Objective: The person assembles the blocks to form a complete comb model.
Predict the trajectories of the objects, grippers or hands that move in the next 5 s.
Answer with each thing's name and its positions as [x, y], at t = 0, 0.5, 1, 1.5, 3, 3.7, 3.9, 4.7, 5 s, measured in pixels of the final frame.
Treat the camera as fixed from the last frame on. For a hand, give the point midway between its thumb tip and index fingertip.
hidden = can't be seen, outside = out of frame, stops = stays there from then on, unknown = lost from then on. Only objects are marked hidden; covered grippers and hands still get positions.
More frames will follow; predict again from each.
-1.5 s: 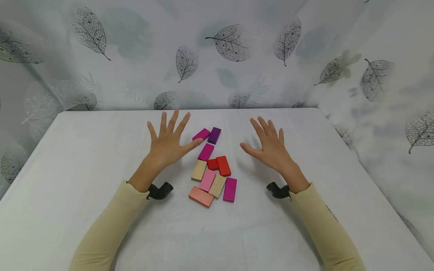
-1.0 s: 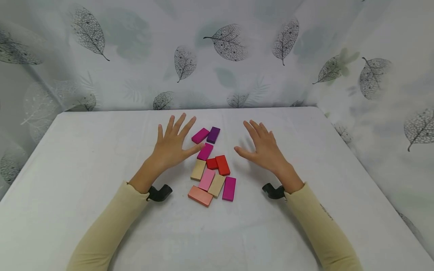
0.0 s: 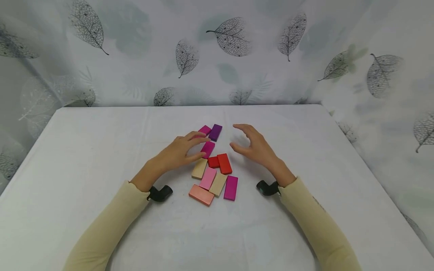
long red block: [224, 163] [224, 163] [224, 163] [224, 163] [228, 163] [230, 164] [231, 164] stops
left hand: [209, 149] [208, 154] [207, 155] [208, 155] [212, 155] [214, 155] stops
right hand: [234, 136] [227, 135] [221, 135] [219, 135] stops

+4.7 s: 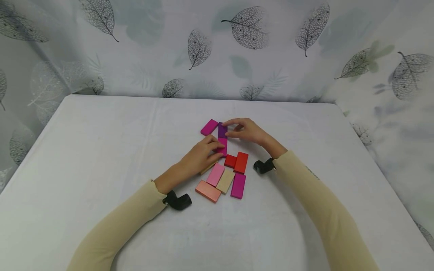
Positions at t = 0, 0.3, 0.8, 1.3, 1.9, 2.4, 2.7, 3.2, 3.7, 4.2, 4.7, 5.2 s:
right hand: [227, 131] [227, 131] [225, 132] [227, 131] [227, 131] [227, 132] [227, 131] [233, 134] [239, 149] [244, 158] stops

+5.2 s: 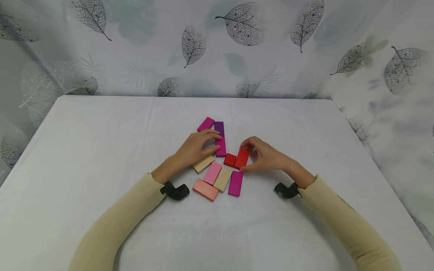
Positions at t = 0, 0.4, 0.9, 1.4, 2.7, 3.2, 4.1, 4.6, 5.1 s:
long red block: [242, 158] [243, 155] [242, 149] [241, 135] [230, 118] [224, 114] [219, 114] stops
right hand: [243, 158] [244, 156] [243, 149] [243, 135] [232, 117] [227, 114] [222, 115] stops

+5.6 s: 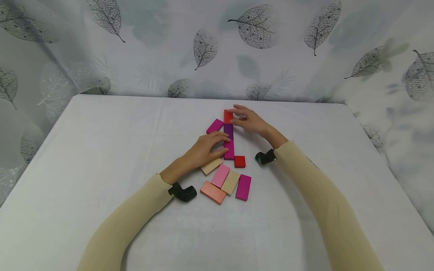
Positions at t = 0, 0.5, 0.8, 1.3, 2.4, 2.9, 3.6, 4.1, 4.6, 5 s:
natural wood block: [230, 183] [230, 183] [230, 183] [230, 183] [230, 183] [231, 182] [233, 175] [233, 174] [231, 173] [230, 169]
right hand: [231, 116] [237, 120] [240, 126] [242, 136] [237, 173] [233, 185] [235, 178] [234, 176] [232, 176] [232, 173]

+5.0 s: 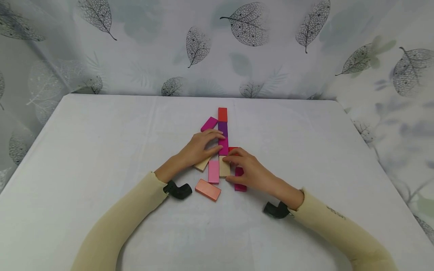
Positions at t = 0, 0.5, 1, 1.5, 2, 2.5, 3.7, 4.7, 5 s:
small red square block: [233, 151] [233, 151] [233, 151] [233, 151] [233, 151] [233, 153] [236, 159] [230, 172] [227, 180]
right hand: [226, 170] [226, 170] [225, 170] [233, 162] [235, 155] [236, 155] [239, 161] [234, 176] [231, 184]

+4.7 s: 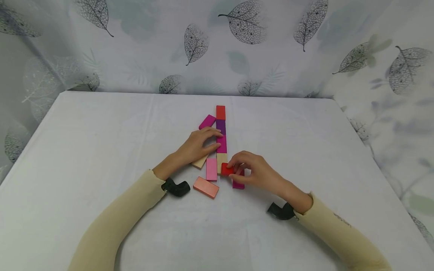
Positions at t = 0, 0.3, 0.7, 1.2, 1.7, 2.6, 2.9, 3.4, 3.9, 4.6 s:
small red square block: [228, 170] [225, 178] stops
magenta block: [239, 177] [239, 177] [239, 177] [239, 177] [239, 177] [239, 177] [239, 177] [239, 178] [238, 186] [234, 204]
right hand: [232, 174] [229, 182] [227, 185] [227, 184] [230, 181] [240, 180] [240, 180] [239, 181] [238, 190] [234, 208]

